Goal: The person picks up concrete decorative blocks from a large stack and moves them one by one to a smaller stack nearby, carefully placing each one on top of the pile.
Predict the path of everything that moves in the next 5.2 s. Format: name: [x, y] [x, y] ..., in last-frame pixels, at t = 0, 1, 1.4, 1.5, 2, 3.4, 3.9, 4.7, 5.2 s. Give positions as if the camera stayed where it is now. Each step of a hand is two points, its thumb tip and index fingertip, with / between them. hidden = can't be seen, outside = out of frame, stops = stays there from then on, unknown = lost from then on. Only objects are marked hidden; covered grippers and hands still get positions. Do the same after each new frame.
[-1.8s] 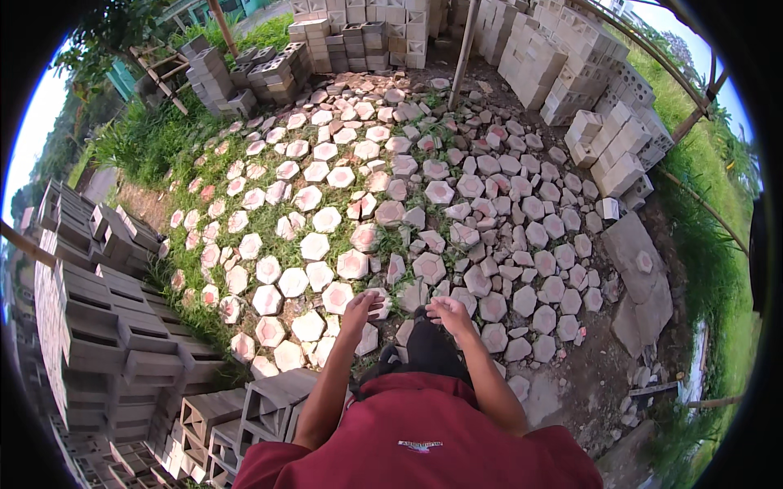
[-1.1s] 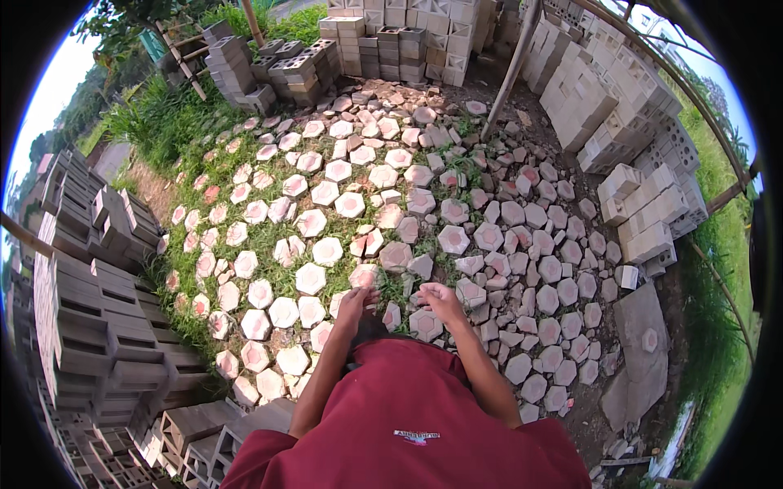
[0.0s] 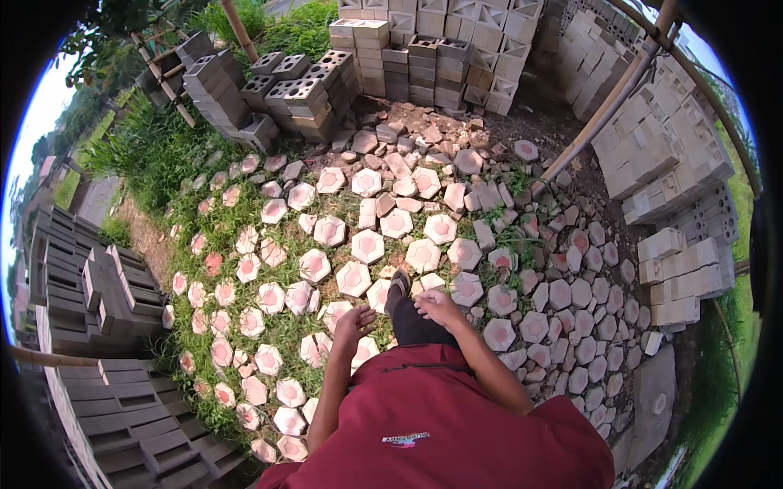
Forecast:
brownish-grey decorative concrete block: [423, 44] [423, 44] [423, 44] [423, 44] [423, 44] [424, 44] [423, 45] [404, 37] [402, 34]
left hand: [357, 305]/[367, 306] [350, 123]/[357, 129] [343, 82]/[349, 87] [341, 85]/[346, 90] [360, 82]/[363, 89] [414, 48]/[410, 51] [414, 50]/[408, 50] [393, 43]/[390, 44] [392, 39]/[388, 38]
right hand: [417, 297]/[417, 299] [404, 136]/[404, 142] [385, 90]/[385, 98] [382, 88]/[380, 97] [387, 79]/[385, 85] [429, 53]/[440, 66] [428, 56]/[439, 68] [407, 48]/[416, 56] [402, 48]/[410, 55]

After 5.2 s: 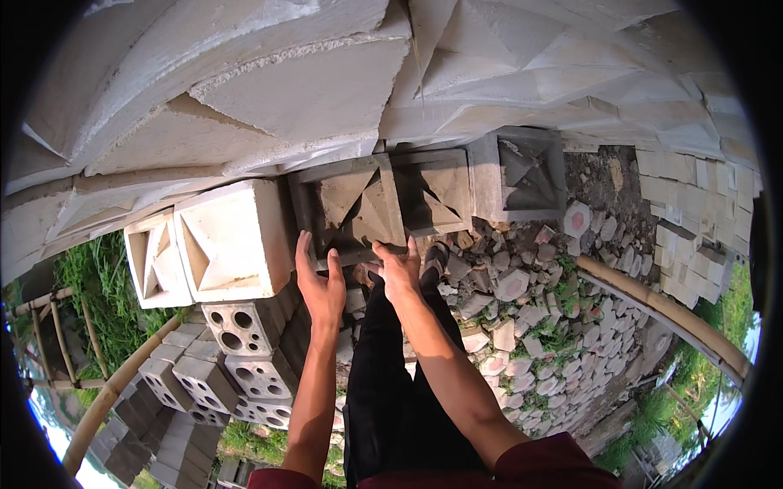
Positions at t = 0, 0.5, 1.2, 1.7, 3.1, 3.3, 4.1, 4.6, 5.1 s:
brownish-grey decorative concrete block: [349, 210] [343, 212] [330, 213] [338, 214] [331, 211] [331, 211] [331, 211] [331, 211] hidden
grey decorative concrete block: [520, 175] [520, 175] [520, 175] [520, 175] [521, 241] [494, 289] [448, 358] [464, 432] outside
left hand: [329, 252]/[309, 238] [332, 249]/[339, 243] [317, 253]/[323, 250] [371, 258]/[368, 252] [470, 216]/[467, 216] [443, 258]/[450, 261] [437, 321]/[435, 328] [479, 399]/[468, 398] [497, 485]/[486, 486]
right hand: [374, 244]/[396, 229] [378, 207]/[395, 183] [364, 215]/[380, 190] [447, 237]/[446, 229] [567, 235]/[541, 231] [531, 300]/[517, 293] [463, 378]/[456, 371] [453, 453]/[451, 440] outside

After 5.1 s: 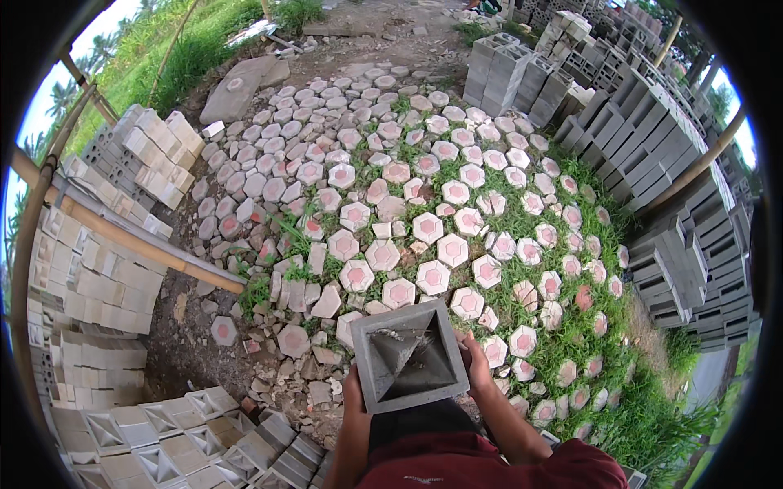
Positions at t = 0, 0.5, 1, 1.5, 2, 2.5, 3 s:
grey decorative concrete block: [409, 356] [458, 257] [491, 158] [501, 103] [521, 83] [537, 71] [542, 57]
left hand: [352, 363]/[368, 360] [400, 237]/[420, 242] [447, 134]/[461, 144] [466, 93]/[474, 99] [491, 73]/[497, 79] [513, 59]/[520, 65] [525, 44]/[528, 53]
right hand: [469, 336]/[445, 333] [524, 259]/[498, 252] [544, 168]/[524, 167] [536, 101]/[527, 108] [551, 82]/[546, 90] [562, 75]/[557, 83] [564, 63]/[559, 69]

